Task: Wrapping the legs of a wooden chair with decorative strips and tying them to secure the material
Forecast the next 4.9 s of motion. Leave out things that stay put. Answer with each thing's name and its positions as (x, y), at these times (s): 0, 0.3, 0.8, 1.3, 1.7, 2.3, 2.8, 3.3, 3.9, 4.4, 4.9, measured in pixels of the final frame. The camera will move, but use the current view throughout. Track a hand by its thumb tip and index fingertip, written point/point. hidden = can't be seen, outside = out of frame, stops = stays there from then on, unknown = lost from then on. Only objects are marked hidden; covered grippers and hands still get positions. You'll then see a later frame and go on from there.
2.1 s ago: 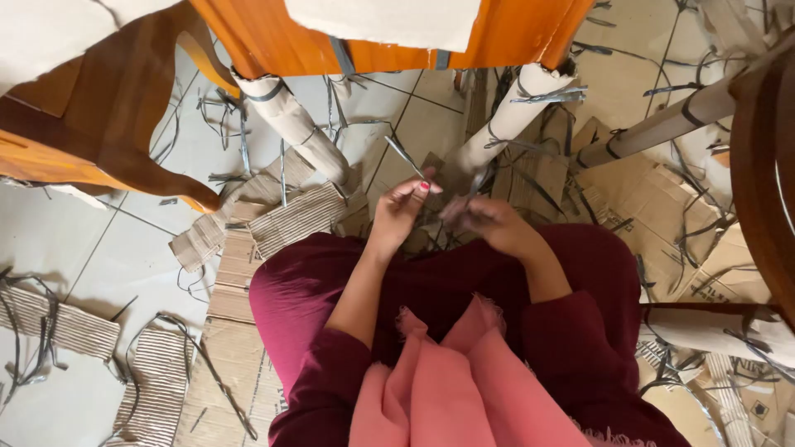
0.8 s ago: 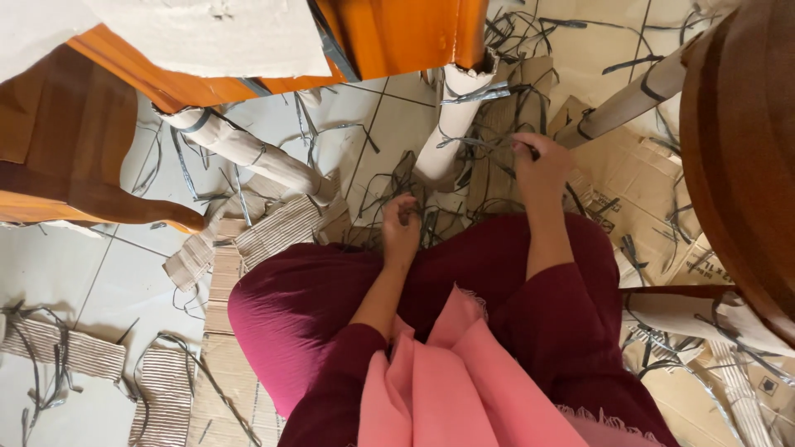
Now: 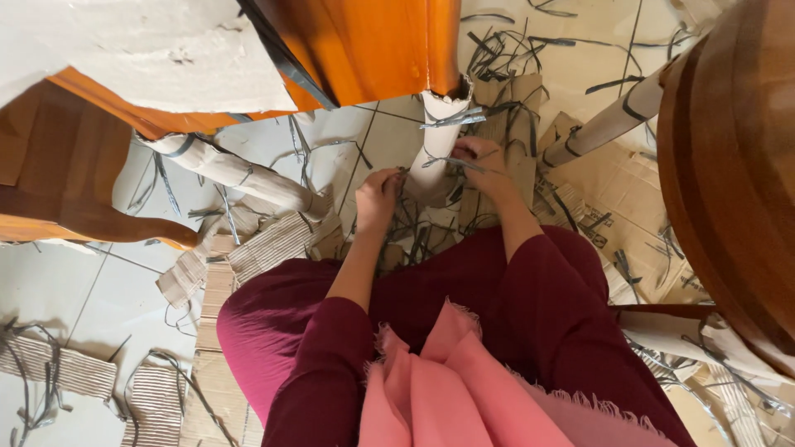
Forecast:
single grey plastic tying strip: (429, 169) (423, 203) (418, 198) (411, 205) (417, 201) (427, 195) (430, 198) (429, 205) (457, 186) (441, 186) (438, 190)
left hand: (394, 175)/(397, 171) (393, 210)/(395, 206) (415, 200)/(423, 205) (401, 212)/(405, 217) (414, 217)/(419, 224) (436, 215)/(440, 218) (435, 221)/(440, 222) (403, 222)/(408, 224) (399, 185)/(405, 187) (398, 183)/(403, 183) (394, 195)/(398, 195)
right hand: (454, 149)/(447, 146) (451, 188)/(445, 185) (424, 205)/(420, 207) (418, 201)/(411, 200) (423, 197)/(422, 194) (417, 182)/(443, 166) (427, 179)/(446, 175) (446, 185)/(456, 180) (488, 169)/(490, 174) (450, 183)/(458, 184) (454, 167)/(453, 177)

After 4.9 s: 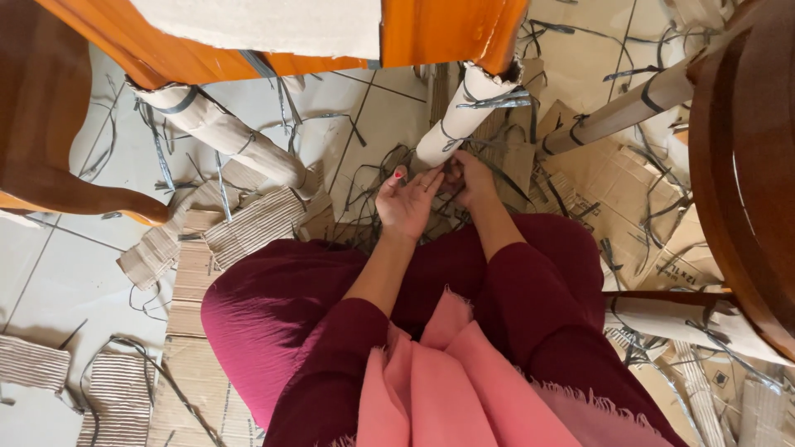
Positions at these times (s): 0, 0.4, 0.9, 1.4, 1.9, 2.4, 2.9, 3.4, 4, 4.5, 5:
single grey plastic tying strip: (437, 174) (435, 172) (431, 174) (417, 177) (417, 175) (424, 179) (428, 178) (427, 172) (439, 174) (450, 182) (444, 182)
left hand: (395, 177)/(399, 176) (393, 179)/(397, 177) (397, 188)/(402, 192) (378, 180)/(383, 188) (383, 188)/(392, 182) (439, 213)/(434, 216) (422, 185)/(424, 173) (420, 167)/(420, 166) (435, 171)/(439, 171) (446, 173)/(449, 170) (440, 170)/(454, 167)
right hand: (451, 151)/(449, 161) (450, 167)/(437, 175) (441, 158)/(437, 168) (416, 159)/(431, 166) (423, 155)/(436, 164) (420, 160)/(432, 165) (427, 167)/(427, 155) (448, 179)/(427, 166) (443, 175)/(441, 168) (465, 191)/(459, 193) (452, 192)/(443, 187)

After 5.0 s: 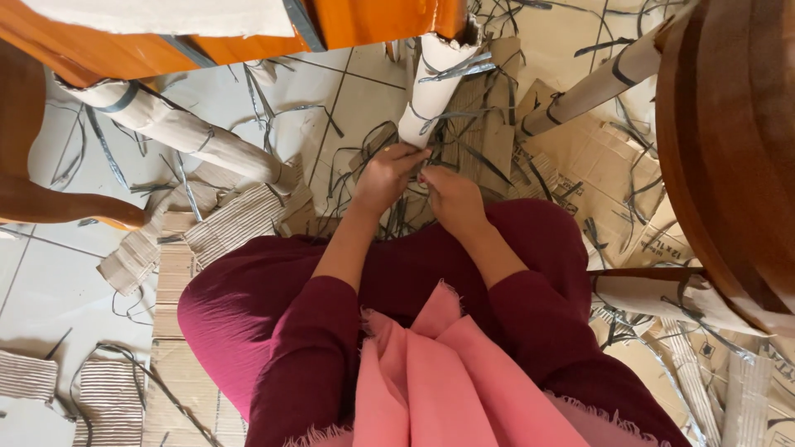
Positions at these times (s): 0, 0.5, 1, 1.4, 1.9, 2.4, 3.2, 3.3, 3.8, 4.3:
single grey plastic tying strip: (421, 170) (419, 160) (395, 147) (399, 156) (403, 162) (416, 159) (406, 164) (411, 165) (422, 151) (418, 165)
left hand: (415, 158)/(429, 154) (418, 158)/(426, 155) (403, 151)/(395, 144) (389, 166)/(383, 156) (386, 165)/(391, 165) (383, 170)/(379, 171) (381, 188)/(383, 196) (402, 180)/(397, 176) (404, 155)/(412, 154) (411, 156)/(413, 147)
right hand: (430, 180)/(421, 175) (422, 158)/(431, 146) (423, 158)/(411, 156) (422, 157)/(411, 159) (415, 161)/(411, 162) (432, 141)/(436, 144) (430, 137)/(434, 138) (432, 136)/(434, 138) (433, 139)/(434, 137) (423, 174)/(424, 166)

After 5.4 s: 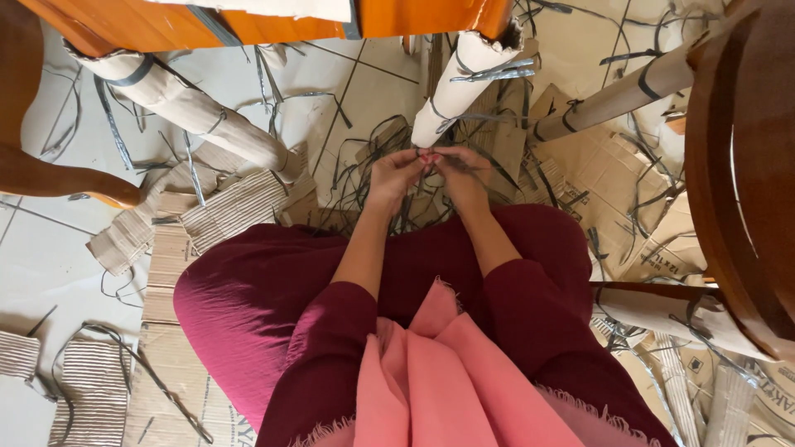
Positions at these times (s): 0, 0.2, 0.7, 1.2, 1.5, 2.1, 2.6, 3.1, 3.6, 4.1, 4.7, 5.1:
single grey plastic tying strip: (427, 156) (424, 155) (419, 151) (417, 150) (417, 152) (422, 153) (426, 153) (405, 153) stops
left hand: (429, 157)/(422, 151) (426, 160)/(419, 151) (415, 163)/(414, 153) (411, 159)/(414, 150) (418, 157)/(412, 150) (417, 154)/(412, 150) (400, 150)/(402, 153) (422, 204)/(411, 190) (366, 197)/(359, 187) (367, 226)/(358, 207) (358, 243)/(345, 236) (367, 231)/(356, 226)
right hand: (432, 154)/(435, 146) (429, 156)/(428, 148) (424, 159)/(424, 150) (422, 158)/(424, 151) (427, 159)/(421, 155) (435, 160)/(438, 158) (449, 147)/(448, 148) (432, 174)/(440, 177) (393, 205)/(400, 186) (362, 214)/(353, 198) (325, 167)/(356, 132) (336, 161)/(326, 137)

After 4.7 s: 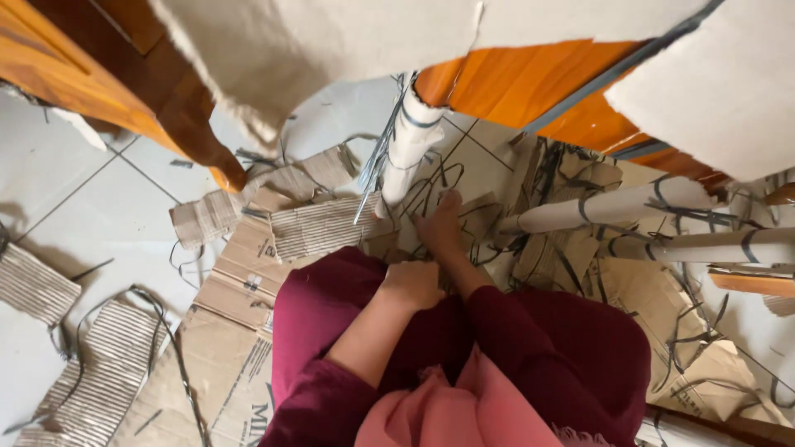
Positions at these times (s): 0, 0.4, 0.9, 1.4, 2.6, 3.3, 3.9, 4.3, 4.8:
tangled bunch of grey plastic strips: (432, 205) (432, 205) (420, 221) (414, 222) (421, 224) (472, 252) (461, 240) (414, 255) (403, 254)
left hand: (446, 291)/(429, 280) (454, 282)/(439, 273) (447, 286)/(431, 280) (441, 302)/(414, 290) (444, 304)/(432, 296) (449, 302)/(432, 293) (513, 309)/(456, 256) (398, 262)/(399, 258) (413, 257)/(412, 253)
right hand: (417, 210)/(452, 189) (429, 208)/(426, 184) (437, 238)/(437, 245) (418, 244)/(415, 223) (417, 253)/(420, 233) (500, 242)/(507, 236) (468, 270)/(478, 258) (450, 256)/(443, 248) (457, 231)/(457, 211)

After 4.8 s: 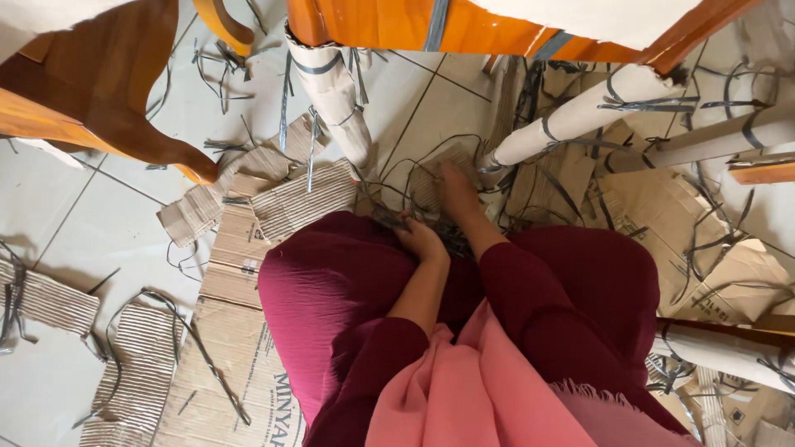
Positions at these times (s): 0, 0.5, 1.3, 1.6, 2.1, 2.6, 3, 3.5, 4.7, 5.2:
tangled bunch of grey plastic strips: (404, 214) (401, 207) (409, 206) (410, 205) (429, 213) (475, 202) (482, 240) (572, 236) hidden hidden
left hand: (406, 214)/(405, 211) (410, 211)/(413, 206) (426, 211)/(429, 206) (425, 211)/(428, 206) (421, 210)/(421, 206) (470, 232)/(462, 210) (497, 302)/(476, 247) (495, 248)/(497, 225) (646, 368)/(620, 350) (645, 343)/(644, 299)
right hand: (442, 180)/(440, 158) (419, 185)/(412, 172) (414, 173)/(414, 171) (413, 186)/(413, 182) (429, 172)/(429, 171) (450, 220)/(451, 213) (497, 219)/(488, 217) (651, 174)/(607, 167) (646, 397)/(639, 389) (620, 324)/(624, 319)

